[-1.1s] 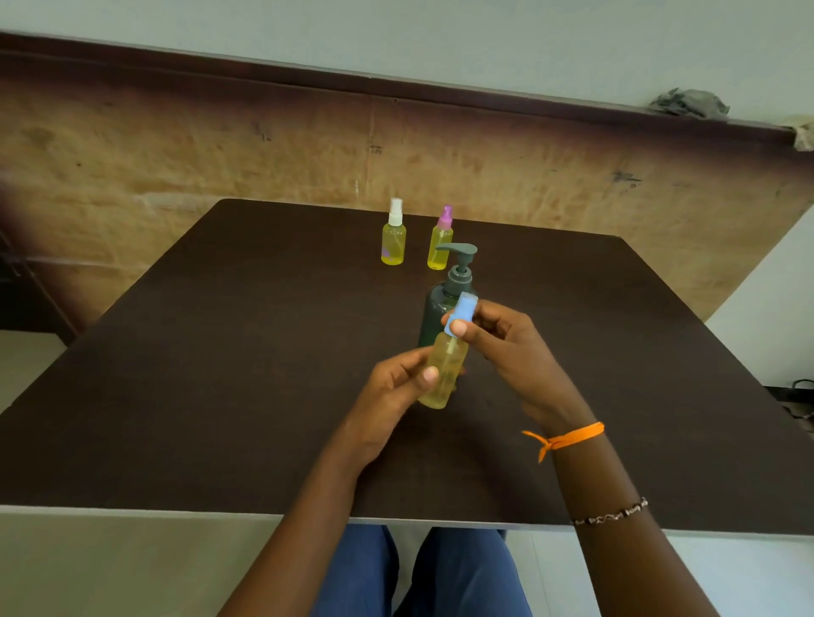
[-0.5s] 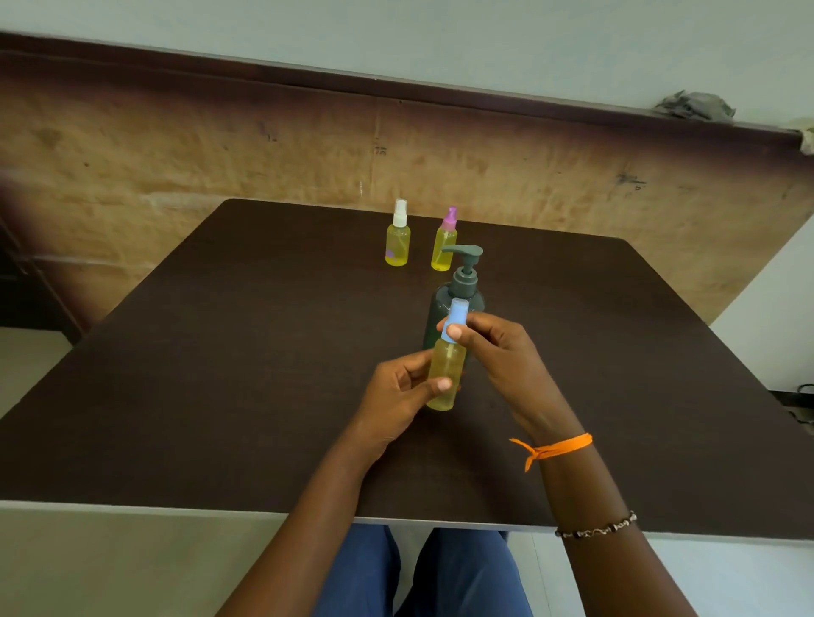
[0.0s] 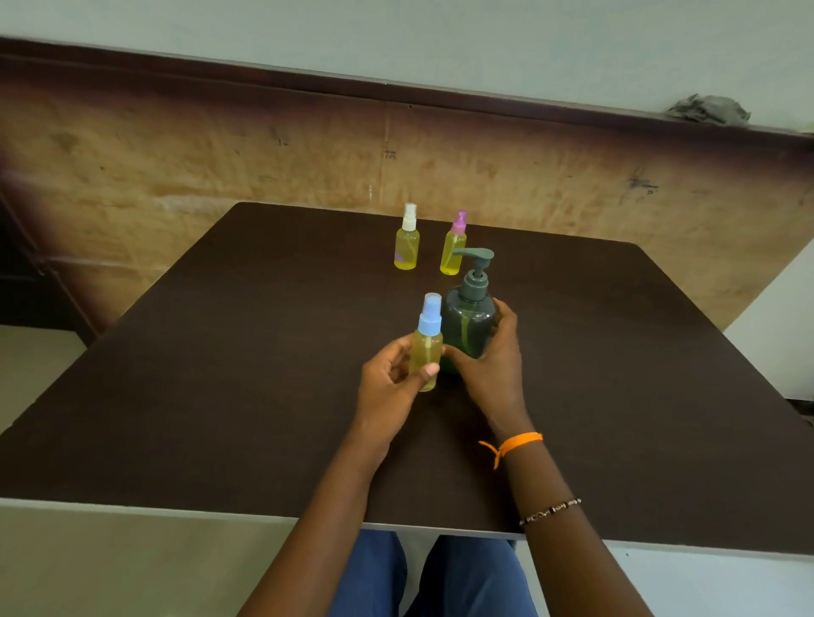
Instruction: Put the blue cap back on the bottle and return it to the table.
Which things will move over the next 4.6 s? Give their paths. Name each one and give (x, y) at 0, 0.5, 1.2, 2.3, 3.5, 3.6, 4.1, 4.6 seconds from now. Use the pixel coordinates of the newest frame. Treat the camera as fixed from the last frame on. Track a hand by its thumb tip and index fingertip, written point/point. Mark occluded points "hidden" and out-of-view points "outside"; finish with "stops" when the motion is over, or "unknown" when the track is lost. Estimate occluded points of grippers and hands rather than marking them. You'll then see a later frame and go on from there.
small spray bottle with blue cap: (427, 346) (432, 348) (446, 353) (394, 268) (360, 235) stops
large green pump bottle: (469, 314) (524, 313) stops
left hand: (436, 367)/(428, 334) (438, 369)/(431, 334) (450, 376)/(445, 335) (380, 273)/(380, 256) (350, 265)/(359, 254) (352, 265)/(359, 255) (357, 266)/(365, 257) (360, 267)/(370, 262)
right hand: (435, 349)/(488, 300) (494, 341)/(545, 304) (451, 329)/(447, 316) (384, 290)/(390, 264) (394, 258)/(427, 243) (396, 256)/(421, 245) (432, 254)/(468, 245) (439, 255)/(461, 249)

